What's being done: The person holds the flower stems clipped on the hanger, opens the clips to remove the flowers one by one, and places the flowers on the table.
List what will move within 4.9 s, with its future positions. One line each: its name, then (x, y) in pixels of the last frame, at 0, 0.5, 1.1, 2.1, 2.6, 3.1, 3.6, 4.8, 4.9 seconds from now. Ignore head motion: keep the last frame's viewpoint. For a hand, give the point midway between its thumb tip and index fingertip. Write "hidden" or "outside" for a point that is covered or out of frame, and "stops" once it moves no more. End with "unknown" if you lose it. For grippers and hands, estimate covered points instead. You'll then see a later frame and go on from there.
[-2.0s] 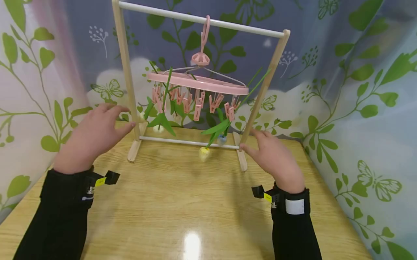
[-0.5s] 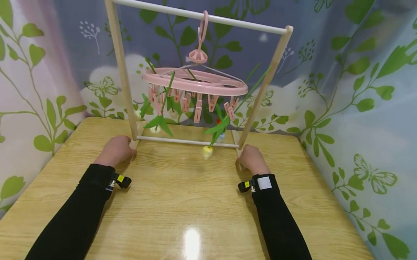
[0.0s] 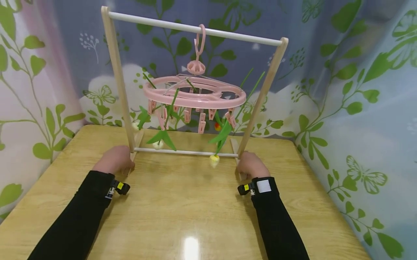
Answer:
pink round clip hanger: (195, 92) (194, 96) (193, 98) (192, 98) (190, 97) (184, 99) stops
yellow artificial tulip: (228, 126) (226, 132) (228, 135) (220, 140) (215, 141) (197, 141) (199, 141) (208, 143) (207, 144)
white artificial tulip: (165, 129) (162, 134) (159, 133) (153, 119) (144, 97) (122, 90) (116, 95) (138, 121) (138, 121)
left hand: (135, 164) (136, 169) (133, 171) (193, 143) (185, 115) (168, 109) (168, 113) (194, 153) (194, 153)
right hand: (237, 164) (238, 168) (238, 171) (256, 108) (236, 110) (225, 111) (213, 116) (252, 111) (260, 114)

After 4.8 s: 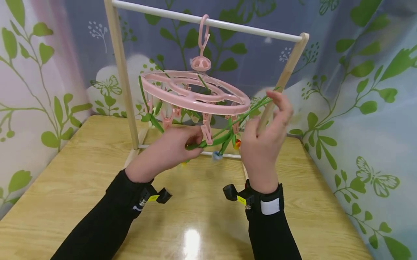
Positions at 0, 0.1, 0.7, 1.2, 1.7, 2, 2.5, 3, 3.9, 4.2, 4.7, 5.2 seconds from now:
yellow artificial tulip: (215, 139) (214, 139) (201, 145) (197, 148) (198, 150) (198, 152) (196, 153) (195, 152) (191, 148) (192, 150) (192, 153) (189, 158)
left hand: (200, 148) (200, 148) (193, 146) (194, 148) (195, 151) (193, 153) (192, 155) (190, 153) (185, 150) (184, 152) (183, 155) (180, 158)
right hand: (262, 107) (272, 110) (215, 129) (205, 136) (205, 135) (209, 133) (213, 130) (217, 150) (220, 150) (219, 151) (218, 152) (215, 156)

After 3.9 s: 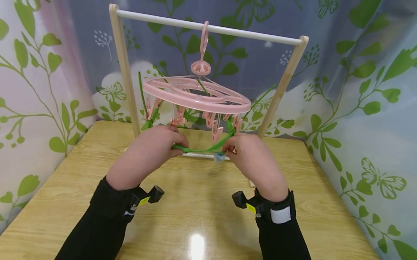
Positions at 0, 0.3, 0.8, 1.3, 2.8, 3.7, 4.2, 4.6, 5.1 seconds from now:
yellow artificial tulip: (194, 151) (195, 153) (195, 156) (193, 162) (192, 169) (192, 175) (189, 176) stops
left hand: (188, 152) (187, 154) (186, 157) (183, 161) (183, 169) (183, 172) (182, 173) (181, 171) (188, 171)
right hand: (222, 152) (222, 153) (221, 154) (218, 158) (219, 165) (215, 169) stops

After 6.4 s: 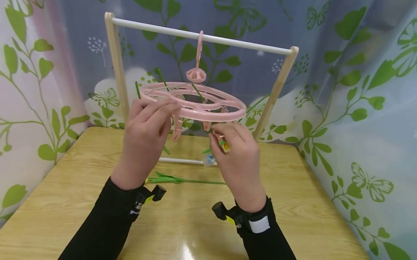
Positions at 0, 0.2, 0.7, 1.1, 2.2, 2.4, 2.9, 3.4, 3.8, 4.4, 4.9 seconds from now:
white artificial tulip: (166, 149) (124, 104) (149, 110) (172, 159) (189, 151) (182, 151) (190, 148) (200, 151) (204, 152) stops
left hand: (177, 108) (180, 112) (193, 122) (182, 117) (168, 119) (175, 121) (185, 124) (182, 120) (185, 121) (179, 120) (177, 119)
right hand: (212, 132) (209, 127) (212, 120) (218, 119) (224, 120) (226, 119) (216, 121) (221, 119) (217, 120) (222, 120) (227, 117)

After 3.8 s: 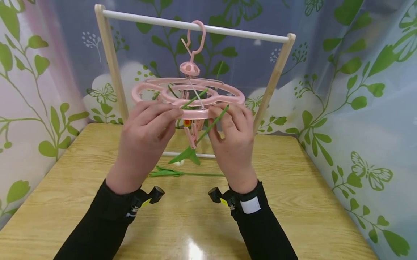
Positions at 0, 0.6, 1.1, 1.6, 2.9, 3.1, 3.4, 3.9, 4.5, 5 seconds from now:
white artificial tulip: (195, 144) (199, 143) (198, 144) (200, 143) (193, 145) (193, 146) (191, 147) (189, 147) (189, 148) (190, 151)
left hand: (179, 115) (174, 113) (172, 113) (187, 147) (192, 149) (192, 149) (190, 150) stops
right hand: (211, 113) (217, 112) (222, 110) (222, 110) (257, 111) (235, 117) (206, 131) (199, 133) stops

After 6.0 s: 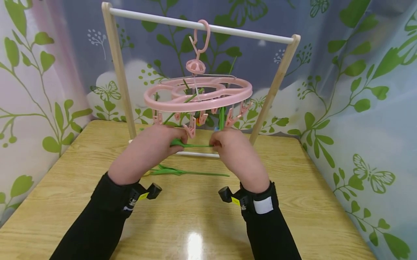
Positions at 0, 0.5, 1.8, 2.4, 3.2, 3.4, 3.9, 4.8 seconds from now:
white artificial tulip: (189, 145) (188, 147) (187, 154) (188, 159) (187, 163) (187, 164) (186, 166) (186, 170)
left hand: (187, 147) (184, 150) (181, 156) (182, 159) (181, 163) (181, 164) (181, 166) (178, 168)
right hand: (211, 146) (210, 148) (209, 154) (207, 159) (208, 165) (208, 165) (207, 166) (204, 169)

